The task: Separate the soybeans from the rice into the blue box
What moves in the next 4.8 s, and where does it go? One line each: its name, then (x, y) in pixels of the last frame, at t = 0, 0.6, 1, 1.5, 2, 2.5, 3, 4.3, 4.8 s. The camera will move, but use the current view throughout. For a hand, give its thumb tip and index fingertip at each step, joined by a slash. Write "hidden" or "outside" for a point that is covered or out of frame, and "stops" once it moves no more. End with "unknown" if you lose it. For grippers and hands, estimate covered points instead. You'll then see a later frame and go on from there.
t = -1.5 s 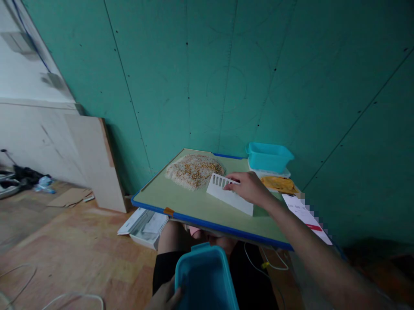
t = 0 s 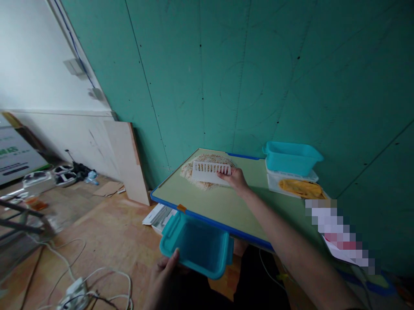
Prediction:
white slotted plastic scraper: (211, 172) (209, 175) (208, 176) (206, 177) (206, 175) (206, 178) (204, 179) (201, 183) (199, 185)
right hand: (217, 174)/(218, 171) (215, 176)/(216, 173) (213, 177)/(215, 175) (212, 179)/(214, 176) (213, 177)/(214, 174) (212, 179)/(213, 176) (209, 181)/(211, 178) (207, 184)/(208, 181) (206, 186)/(207, 182)

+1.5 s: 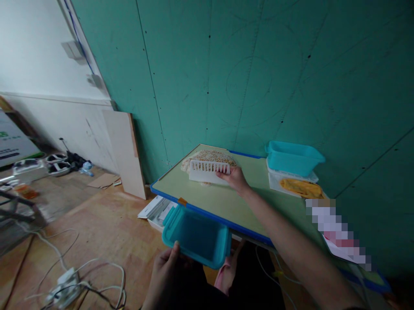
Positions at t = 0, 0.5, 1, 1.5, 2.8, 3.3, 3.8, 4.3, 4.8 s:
white slotted plastic scraper: (209, 172) (209, 171) (209, 173) (206, 174) (204, 178) (202, 179) (200, 181) (202, 178) (230, 184)
right hand: (215, 174)/(216, 171) (216, 173)/(217, 170) (215, 174)/(216, 172) (212, 176)/(213, 173) (210, 179)/(211, 176) (209, 181)/(209, 177) (207, 183)/(208, 179) (209, 179)/(210, 176) (237, 187)/(238, 185)

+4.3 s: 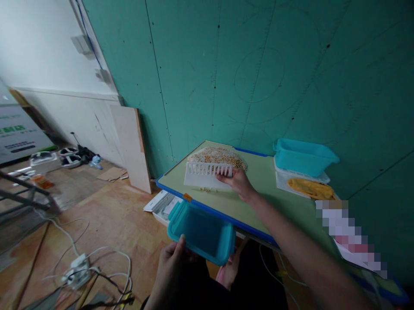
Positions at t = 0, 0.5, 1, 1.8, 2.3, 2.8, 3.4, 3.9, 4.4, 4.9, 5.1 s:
white slotted plastic scraper: (208, 175) (237, 182) (242, 194) (224, 184) (218, 184) (213, 183) (212, 184) (212, 186) stops
left hand: (185, 237)/(190, 256) (184, 238)/(190, 252) (182, 236)/(189, 253) stops
right hand: (215, 176)/(217, 173) (244, 185)/(245, 183) (249, 197)/(249, 194) (231, 186)/(231, 183) (226, 185)/(226, 182) (220, 185)/(221, 182) (220, 186)/(220, 183) (220, 187)/(220, 185) (220, 190)/(221, 187) stops

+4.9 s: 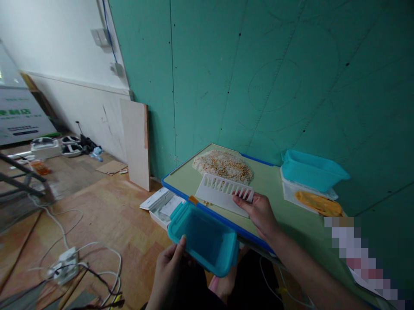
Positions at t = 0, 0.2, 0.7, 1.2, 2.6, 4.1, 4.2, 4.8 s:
white slotted plastic scraper: (224, 194) (224, 194) (224, 195) (225, 202) (216, 204) (243, 168) (243, 170) (242, 172)
left hand: (185, 239)/(188, 258) (185, 239)/(188, 258) (185, 239)/(190, 256) (185, 241)/(193, 260) (187, 241)/(192, 258) (193, 241)/(195, 250) (193, 242)/(195, 247) (196, 244)/(195, 249)
right hand: (232, 197)/(232, 194) (232, 198)/(232, 195) (232, 200)/(231, 198) (232, 207)/(232, 205) (237, 221)/(218, 207) (252, 168)/(253, 168) (251, 170)/(253, 170) (250, 172)/(252, 171)

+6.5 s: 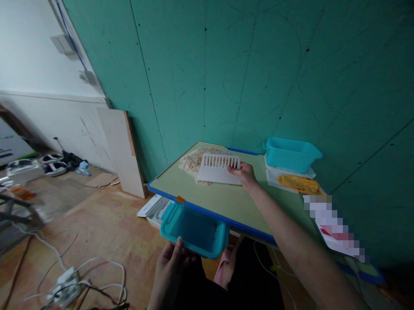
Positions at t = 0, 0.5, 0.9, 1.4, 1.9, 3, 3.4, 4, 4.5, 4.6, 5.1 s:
white slotted plastic scraper: (219, 169) (217, 170) (217, 170) (215, 171) (214, 172) (212, 174) (212, 175) (211, 175) (210, 176) stops
right hand: (227, 168)/(229, 165) (224, 169)/(226, 167) (224, 169)/(226, 167) (222, 171)/(224, 167) (221, 171)/(223, 168) (219, 173)/(221, 170) (219, 173)/(220, 171) (218, 174)/(220, 172) (217, 175)/(219, 172) stops

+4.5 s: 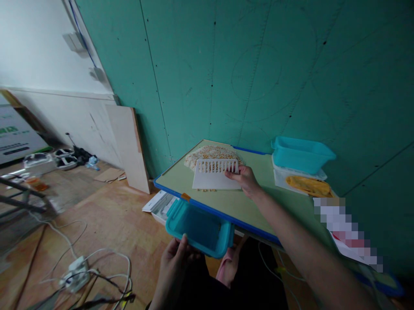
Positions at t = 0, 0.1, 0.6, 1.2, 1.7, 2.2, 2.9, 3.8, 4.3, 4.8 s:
white slotted plastic scraper: (216, 174) (216, 174) (215, 176) (211, 182) (214, 200) (231, 178) (231, 184) (226, 197) (217, 209) (233, 169)
right hand: (224, 173)/(225, 171) (224, 173)/(225, 171) (222, 175)/(224, 172) (219, 182)/(221, 179) (224, 208)/(221, 204) (240, 181)/(240, 179) (240, 188)/(240, 186) (235, 204)/(234, 201) (228, 217)/(221, 211) (240, 171)/(242, 169)

